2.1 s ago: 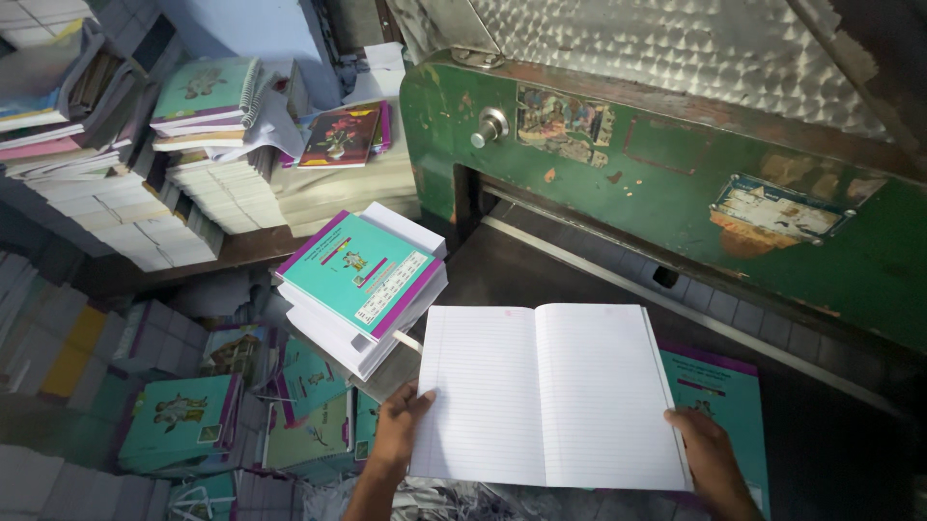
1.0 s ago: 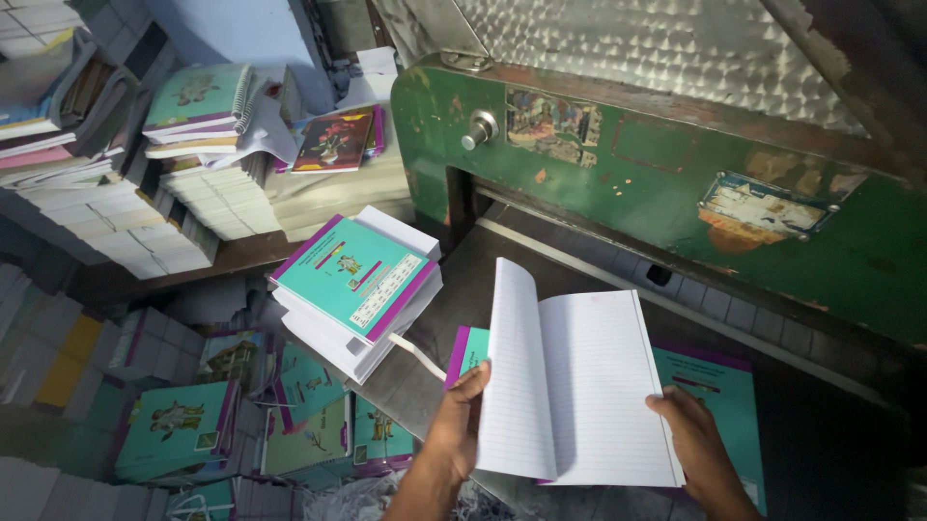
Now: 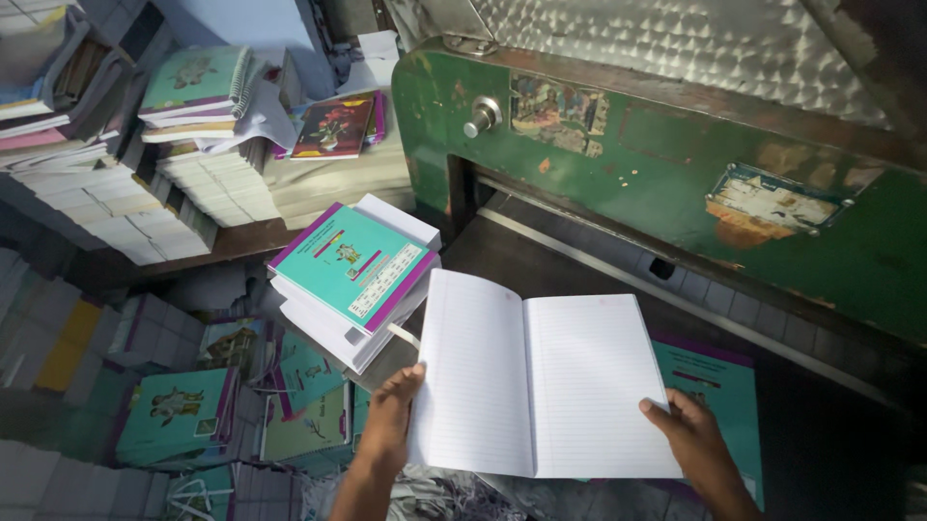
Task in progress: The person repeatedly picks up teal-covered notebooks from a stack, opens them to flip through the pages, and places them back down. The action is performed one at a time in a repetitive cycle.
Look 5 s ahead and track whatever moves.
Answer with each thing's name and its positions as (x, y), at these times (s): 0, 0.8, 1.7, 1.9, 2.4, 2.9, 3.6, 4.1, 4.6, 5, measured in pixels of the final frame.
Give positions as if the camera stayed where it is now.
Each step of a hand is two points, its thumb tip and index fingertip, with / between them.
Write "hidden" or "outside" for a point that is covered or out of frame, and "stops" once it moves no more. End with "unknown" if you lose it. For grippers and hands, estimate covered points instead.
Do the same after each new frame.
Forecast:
teal notebook with purple trim: (533, 384) (527, 388) (526, 387) (529, 383) (552, 373) (574, 356) (584, 387) (613, 393) (716, 407) (744, 427)
left hand: (419, 367)/(429, 380) (408, 387)/(418, 392) (408, 375)/(417, 381) (417, 369)/(429, 373) (483, 352)/(492, 350) (580, 360)/(567, 341) (539, 387)/(541, 379) (486, 385)/(492, 377) stops
right hand: (643, 404)/(640, 406) (638, 409)/(636, 414) (641, 410)/(640, 421) (645, 405)/(644, 415) (644, 390)/(648, 386) (595, 386)/(585, 377) (627, 405)/(619, 410) (663, 424)/(667, 423) (766, 435)/(774, 440) (793, 449)/(800, 449)

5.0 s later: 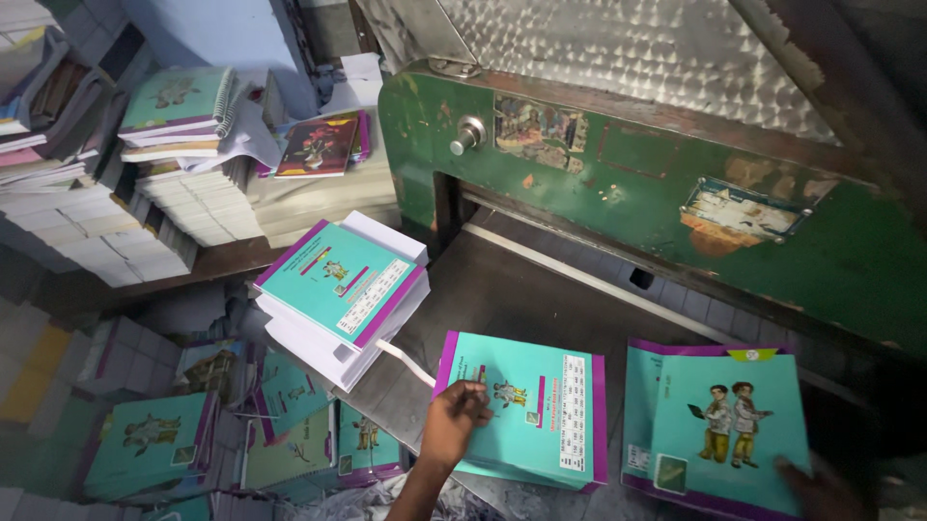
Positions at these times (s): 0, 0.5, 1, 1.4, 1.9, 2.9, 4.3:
teal notebook with purple trim: (727, 428) (770, 415) (700, 382) (687, 410) (687, 411) (681, 413) (685, 419)
right hand: (773, 447)/(779, 447) (799, 441)/(816, 430) (669, 433)/(685, 422) (640, 444)/(652, 430) (634, 433)/(645, 424) (627, 428)/(645, 418) (571, 387)/(582, 337)

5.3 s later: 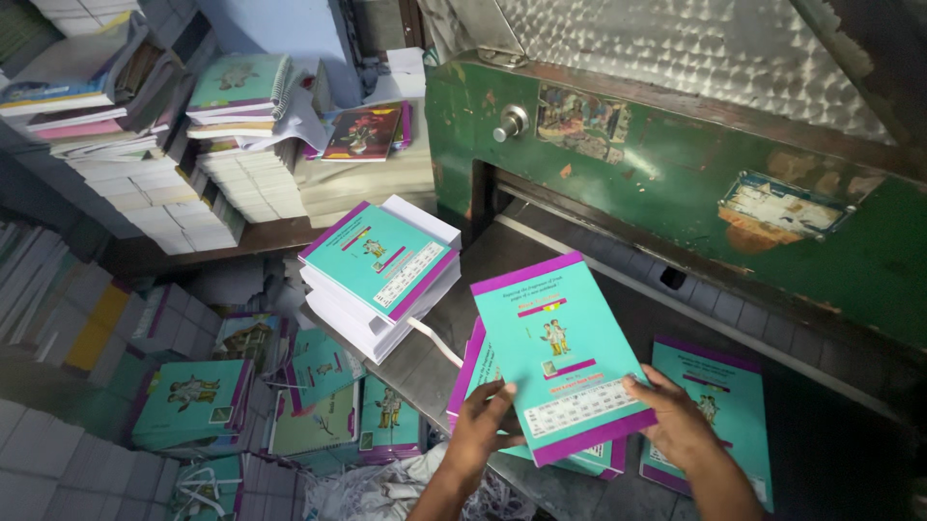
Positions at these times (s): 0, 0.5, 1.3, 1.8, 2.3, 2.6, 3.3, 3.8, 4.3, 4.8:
teal notebook with purple trim: (559, 356) (557, 362) (550, 370) (553, 368) (552, 358) (549, 349) (541, 364) (552, 366) (592, 370) (570, 371)
left hand: (509, 391)/(509, 386) (517, 392)/(515, 373) (512, 398)/(515, 380) (514, 397)/(515, 378) (511, 394)/(510, 370) (510, 385)/(512, 362) (547, 385)/(538, 361) (567, 386)/(553, 371) (558, 375)/(564, 378) (509, 373)/(505, 361)
right hand: (629, 379)/(640, 371) (603, 403)/(602, 392) (602, 410)/(595, 401) (605, 411)/(601, 402) (601, 412)/(598, 403) (591, 412)/(592, 387) (573, 365)/(561, 359) (570, 354)/(556, 356) (609, 364)/(601, 355) (627, 375)/(609, 356)

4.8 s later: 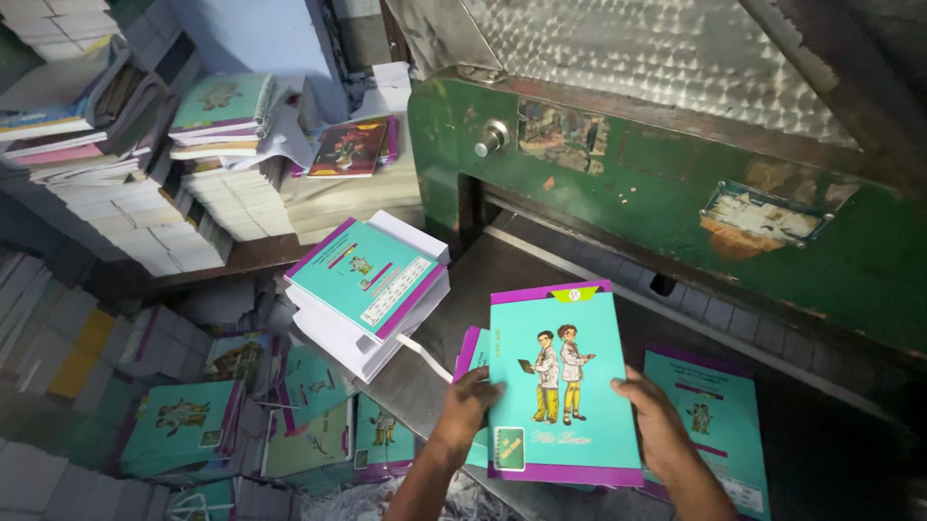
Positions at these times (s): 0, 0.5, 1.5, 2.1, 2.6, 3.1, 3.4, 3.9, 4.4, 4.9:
teal notebook with purple trim: (561, 381) (548, 386) (543, 388) (536, 381) (537, 383) (540, 385) (543, 384) (536, 384) (547, 390) (547, 390)
right hand: (617, 382)/(599, 364) (598, 393)/(584, 383) (576, 388)/(580, 381) (572, 385)/(579, 376) (573, 386)/(578, 378) (573, 387)/(581, 381) (577, 390)/(583, 380) (574, 405)/(571, 384) (584, 406)/(580, 385) (585, 408)/(583, 389)

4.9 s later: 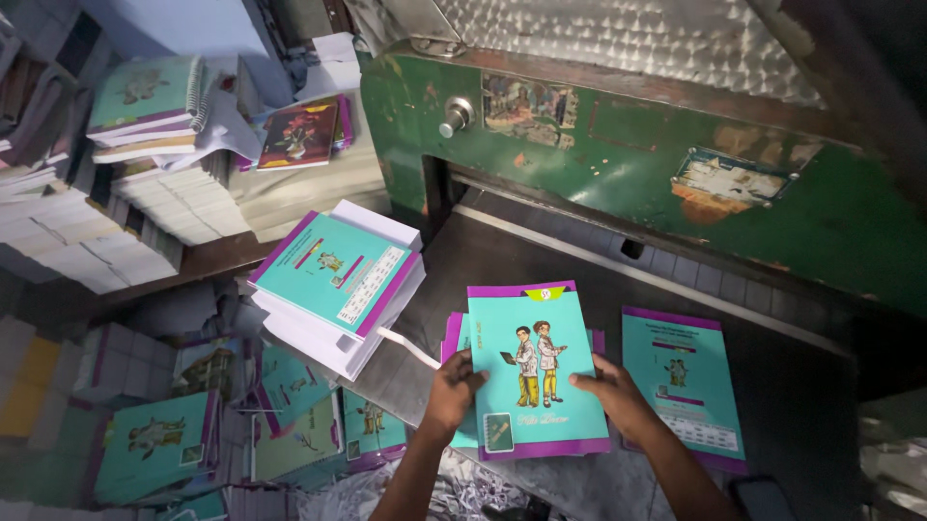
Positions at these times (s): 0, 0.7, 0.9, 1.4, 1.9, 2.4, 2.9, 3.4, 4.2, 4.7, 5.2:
teal notebook with purple trim: (535, 368) (531, 348) (534, 322) (541, 349) (545, 346) (545, 350) (542, 348) (535, 338) (531, 334) (520, 337) (529, 340)
left hand: (486, 375)/(485, 354) (476, 362)/(476, 336) (481, 341)/(484, 325) (480, 361)/(483, 344) (486, 361)/(485, 337) (484, 364)/(487, 348) (482, 360)/(486, 345) (482, 356)/(481, 336) (449, 358)/(429, 325) (463, 358)/(463, 354) (459, 355)/(457, 345)
right hand: (572, 380)/(568, 361) (576, 359)/(574, 348) (582, 337)/(578, 318) (582, 365)/(580, 341) (582, 362)/(577, 339) (580, 358)/(575, 342) (579, 361)/(577, 340) (578, 352)/(576, 336) (559, 338)/(544, 319) (567, 336)/(572, 307) (598, 342)/(602, 342)

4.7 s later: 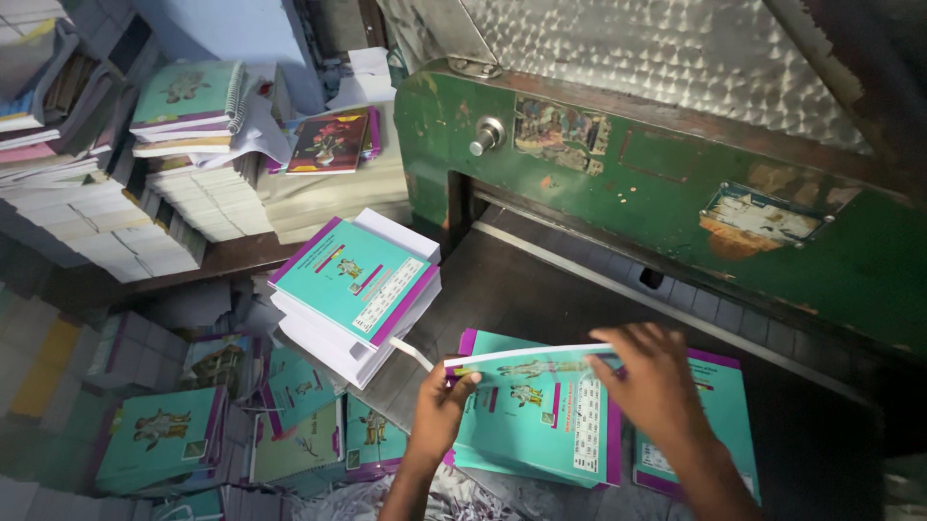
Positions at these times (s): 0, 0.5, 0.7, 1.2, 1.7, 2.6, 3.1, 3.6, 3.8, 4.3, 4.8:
teal notebook with purple trim: (539, 360) (546, 363) (546, 363) (542, 357) (545, 360) (541, 357) (538, 357) (515, 347) (514, 342) (539, 353) (555, 354)
left hand: (478, 377)/(478, 372) (474, 373)/(472, 363) (477, 378)/(472, 365) (475, 380)/(473, 369) (476, 382)/(475, 373) (475, 380)/(473, 367) (474, 378)/(470, 364) (461, 359)/(406, 315) (439, 362)/(371, 325) (462, 373)/(446, 351) (487, 367)/(485, 360)
right hand: (588, 363)/(595, 333) (617, 371)/(620, 371) (607, 374)/(608, 372) (602, 376)/(597, 364) (601, 378)/(599, 367) (600, 374)/(597, 369) (607, 381)/(602, 374) (607, 356)/(619, 363) (614, 351)/(618, 345) (589, 363)/(589, 344) (605, 359)/(625, 310)

